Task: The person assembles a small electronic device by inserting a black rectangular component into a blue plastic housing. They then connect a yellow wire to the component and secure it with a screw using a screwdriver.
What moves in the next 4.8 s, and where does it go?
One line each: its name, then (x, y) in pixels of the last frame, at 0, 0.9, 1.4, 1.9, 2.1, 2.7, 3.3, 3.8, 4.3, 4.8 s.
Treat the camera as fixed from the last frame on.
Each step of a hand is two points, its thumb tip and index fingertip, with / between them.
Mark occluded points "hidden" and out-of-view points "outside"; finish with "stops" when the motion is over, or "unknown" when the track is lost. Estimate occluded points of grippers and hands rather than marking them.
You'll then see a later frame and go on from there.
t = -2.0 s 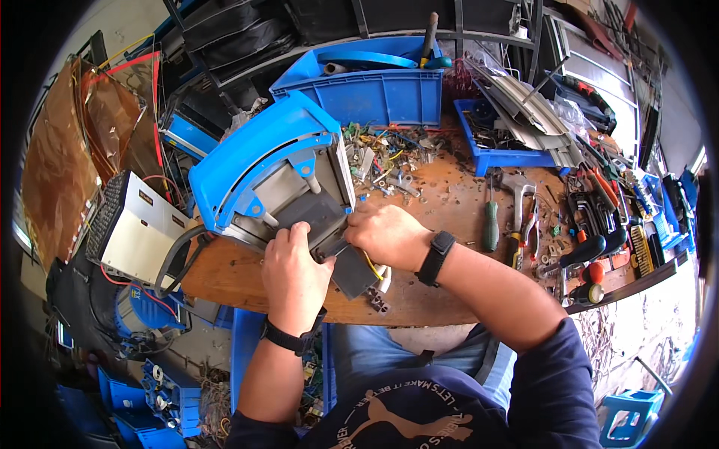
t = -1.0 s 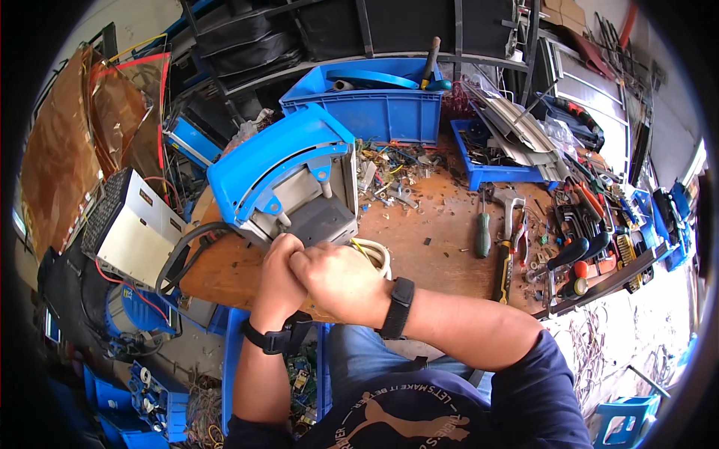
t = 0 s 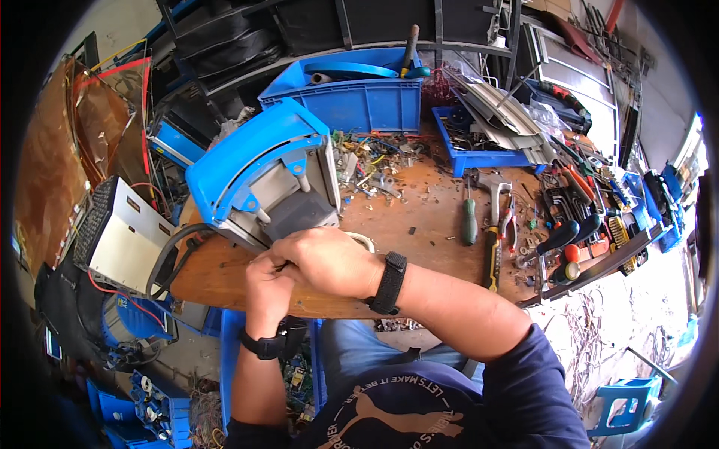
left hand: (294, 266)/(296, 258) (340, 280)/(343, 282) (282, 238)/(281, 229) (303, 249)/(307, 242) (309, 253)/(311, 252) (328, 272)/(325, 274) (329, 272)/(325, 274) (332, 272)/(332, 274) stops
right hand: (288, 269)/(284, 259) (362, 305)/(364, 307) (357, 281)/(357, 296) (353, 278)/(351, 295) (346, 287)/(343, 302) (340, 290)/(335, 309) (342, 293)/(339, 312) (340, 296)/(351, 307) (357, 299)/(366, 297) (350, 285)/(347, 299)

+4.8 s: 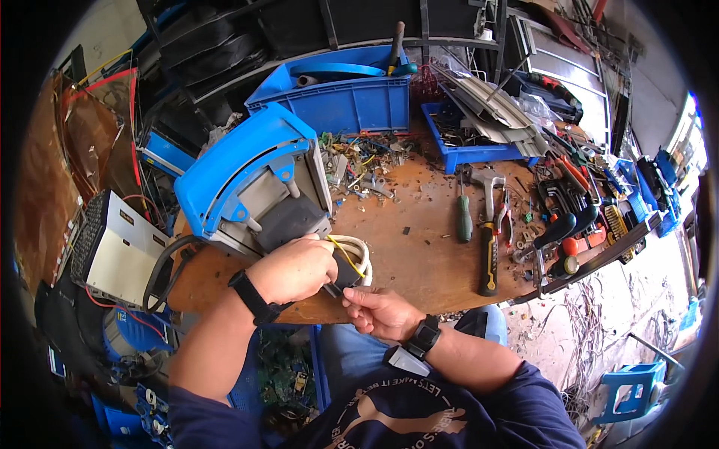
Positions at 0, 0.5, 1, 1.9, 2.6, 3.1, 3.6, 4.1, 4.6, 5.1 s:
thin metal hex key: (335, 290) (332, 289) (332, 294) (335, 290) (344, 290) (340, 291) (340, 294) (331, 279) (326, 277) (323, 274)
left hand: (326, 280)/(327, 283) (326, 284)/(329, 286) (326, 285)/(327, 287) (328, 282)/(333, 282) (333, 283)/(333, 283) (331, 282)/(332, 282) (331, 282)/(330, 284) (324, 283)/(318, 283) (327, 284)/(320, 304) (335, 288)/(329, 306)
right hand: (346, 289)/(344, 303) (347, 309)/(348, 305) (339, 299)/(334, 319) (355, 302)/(358, 300) (354, 287)/(353, 306) (352, 304)/(359, 299) (350, 291)/(341, 310) (344, 296)/(349, 308) (360, 303)/(360, 299) (346, 297)/(348, 293)

